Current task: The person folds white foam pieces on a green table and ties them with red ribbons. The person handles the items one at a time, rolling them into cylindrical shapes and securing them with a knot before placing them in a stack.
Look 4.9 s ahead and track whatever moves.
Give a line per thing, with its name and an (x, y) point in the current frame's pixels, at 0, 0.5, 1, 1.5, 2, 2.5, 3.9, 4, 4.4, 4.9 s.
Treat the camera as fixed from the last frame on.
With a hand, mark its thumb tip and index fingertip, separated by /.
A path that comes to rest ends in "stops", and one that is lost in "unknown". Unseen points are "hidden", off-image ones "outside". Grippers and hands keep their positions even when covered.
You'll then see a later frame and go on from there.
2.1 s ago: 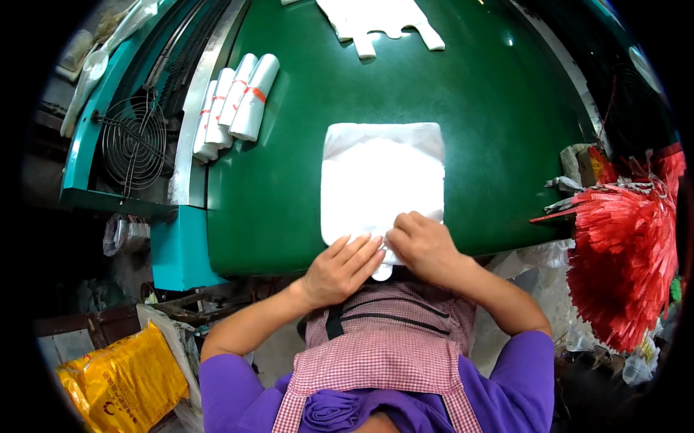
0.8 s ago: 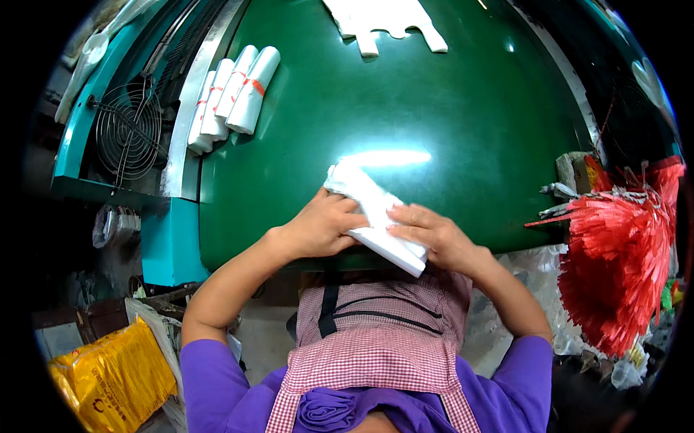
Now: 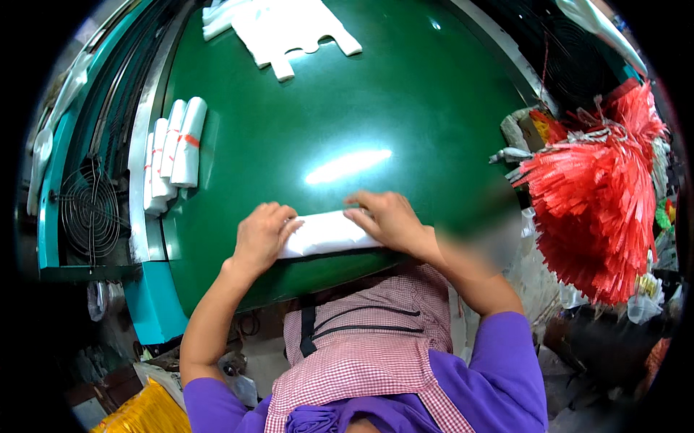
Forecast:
white plastic bag bundle: (327, 233) (340, 251) (296, 237) (347, 239) (332, 230) (298, 219) (202, 131) stops
white plastic bag bundle: (291, 24) (291, 24) (291, 24) (291, 24) (291, 24) (291, 24) (313, 176) (309, 181) stops
red ribbon strip: hidden hidden (259, 187) (294, 216) (311, 271) (268, 208) (211, 122) stops
left hand: (293, 227)/(290, 217) (327, 265)/(326, 248) (286, 244)/(291, 221) (310, 232)/(313, 226) (318, 267)/(316, 268) (227, 175)/(232, 174) (299, 299)/(299, 261) (297, 301)/(300, 274) (291, 267)/(297, 257) (309, 245)/(318, 228)
right hand: (347, 218)/(355, 206) (490, 170)/(482, 174) (355, 290)/(355, 283) (329, 262)/(325, 245) (311, 248)/(303, 242) (308, 217)/(288, 199) (307, 163)/(308, 129) (322, 196)/(315, 153) (404, 250)/(376, 233) (332, 232)/(339, 227)

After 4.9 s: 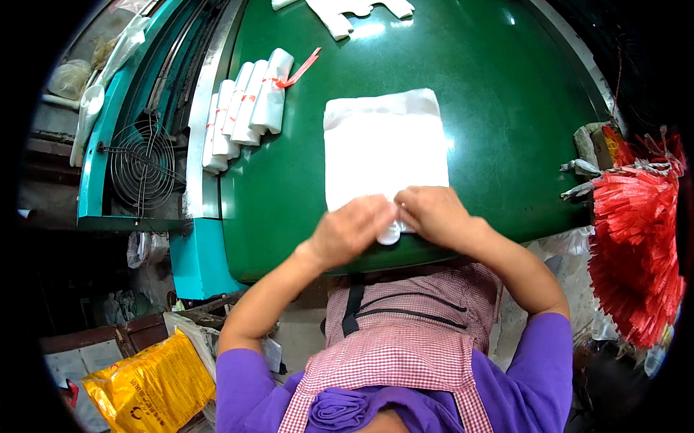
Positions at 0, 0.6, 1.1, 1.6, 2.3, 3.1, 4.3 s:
white plastic bag bundle: (386, 160) (381, 152) (393, 179) (395, 196) (395, 205) (370, 246) (378, 225)
red ribbon strip: hidden hidden hidden hidden hidden (463, 177) (374, 185)
left hand: (374, 222)/(387, 206) (378, 195)/(385, 170) (369, 215)/(377, 204) (372, 198)/(381, 189) (366, 200)/(364, 179) (355, 252)/(371, 233) (383, 207)/(378, 214)
right hand: (399, 212)/(407, 208) (395, 211)/(395, 166) (436, 174)/(421, 159) (437, 213)/(409, 202) (412, 180)/(411, 171) (394, 293)/(391, 290) (387, 236)/(389, 240)

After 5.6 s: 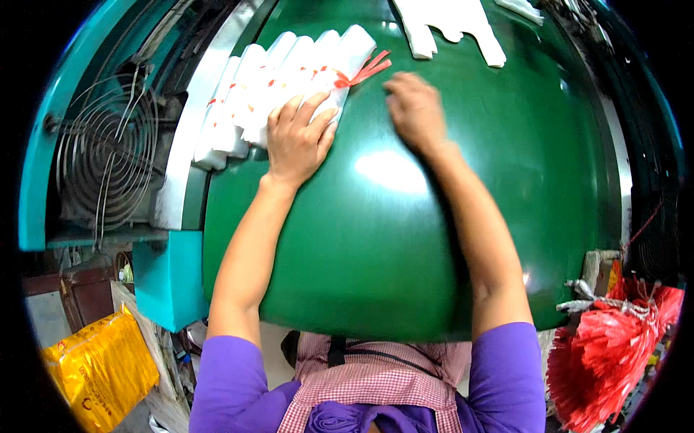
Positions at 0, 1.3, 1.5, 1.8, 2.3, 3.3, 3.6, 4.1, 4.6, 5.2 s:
white plastic bag bundle: (343, 78) (345, 103) stops
white plastic bag bundle: (447, 16) (415, 244) (413, 253) (460, 162) (454, 246) (450, 232) (450, 244) (423, 303) (419, 288) (417, 303)
left hand: (331, 125)/(334, 109) (337, 347)/(372, 316) (331, 319)/(358, 305) (386, 215)/(415, 201) (391, 284)/(398, 276) (434, 254)/(430, 243) (412, 277)/(429, 262) (378, 321)/(390, 314) (388, 290)/(402, 283) (373, 293)/(375, 276)
right hand: (391, 97)/(389, 87) (412, 333)/(412, 301) (431, 356)/(421, 317) (475, 237)/(471, 212) (471, 331)/(466, 325) (431, 288)/(452, 249) (433, 322)/(449, 294) (452, 307)/(447, 275) (451, 304)/(430, 289) (432, 302)/(440, 286)

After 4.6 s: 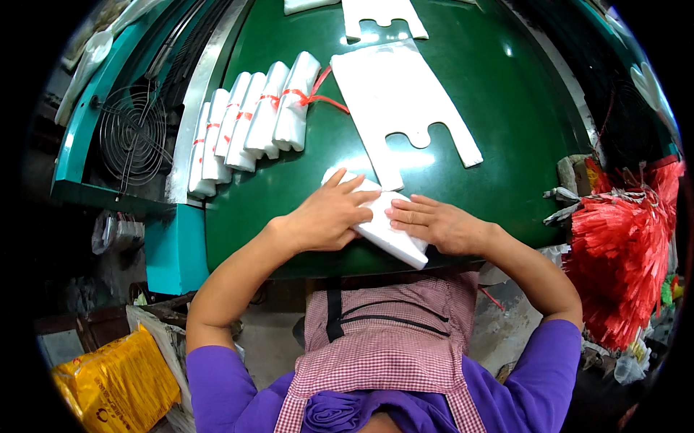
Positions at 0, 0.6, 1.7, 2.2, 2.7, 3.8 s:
white plastic bag bundle: (380, 220) (376, 232) (362, 253) (359, 251) (364, 227) (379, 233)
red ribbon strip: hidden hidden (542, 259) (530, 225) (368, 174) (382, 264)
left hand: (353, 228)/(362, 218) (341, 234)/(339, 220) (356, 258)/(357, 243) (352, 258)/(355, 242) (357, 234)/(364, 212) (372, 265)/(374, 261)
right hand: (422, 236)/(395, 224) (396, 230)/(404, 220) (472, 253)/(463, 253) (523, 220)/(515, 224) (406, 295)/(414, 292) (380, 245)/(372, 233)

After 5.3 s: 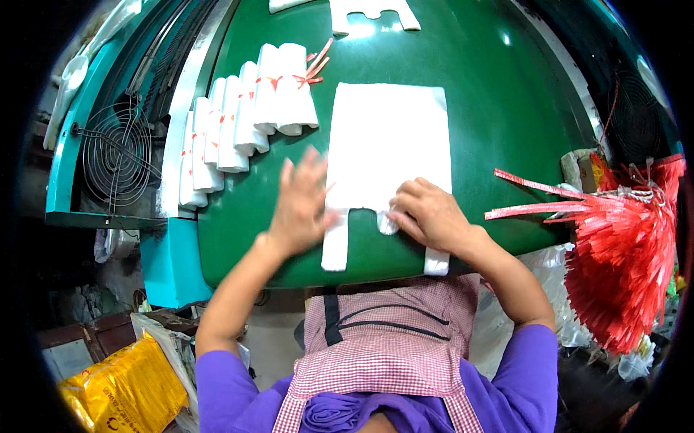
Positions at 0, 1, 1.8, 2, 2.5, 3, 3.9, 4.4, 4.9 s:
white plastic bag bundle: (388, 154) (384, 170) (385, 174) (383, 174) (380, 231) (378, 236) (381, 253) (347, 269) (364, 281)
red ribbon strip: hidden hidden hidden hidden hidden hidden (533, 196) (533, 196) (425, 194)
left hand: (337, 211)/(339, 175) (369, 217)/(378, 202) (374, 233)/(384, 208) (367, 218)/(382, 198) (354, 257)/(363, 245) (359, 252)/(374, 238) (381, 260)/(378, 233) (340, 258)/(348, 247) (347, 272)/(358, 256)
right hand: (397, 215)/(398, 201) (399, 226)/(404, 220) (392, 237)/(396, 197) (401, 269)/(399, 235) (413, 244)/(399, 220) (432, 260)/(411, 238) (529, 208)/(521, 205) (529, 202)/(522, 198) (363, 291)/(357, 285)

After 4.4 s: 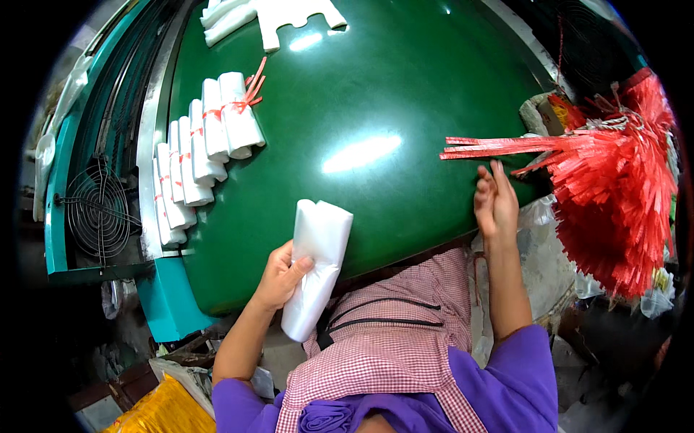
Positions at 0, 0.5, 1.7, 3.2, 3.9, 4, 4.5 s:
white plastic bag bundle: (317, 268) (330, 276) (316, 235) (323, 230) (288, 98) (244, 101) (253, 98)
red ribbon strip: (488, 152) (378, 180) (296, 189) (323, 230) (292, 96) (254, 97) (261, 94)
red ribbon strip: hidden (388, 152) (497, 111) stops
left hand: (310, 260)/(319, 248) (315, 272)/(325, 254) (326, 222)/(330, 204) (298, 207)/(288, 208) (247, 156)/(237, 140) (271, 132)/(260, 107) (275, 134)/(266, 115)
right hand: (497, 164)/(490, 163) (342, 288)/(336, 283) (341, 253)/(353, 251) (336, 246)/(339, 240) (284, 104)/(289, 71) (263, 115)/(255, 96) (306, 30)/(313, 18)

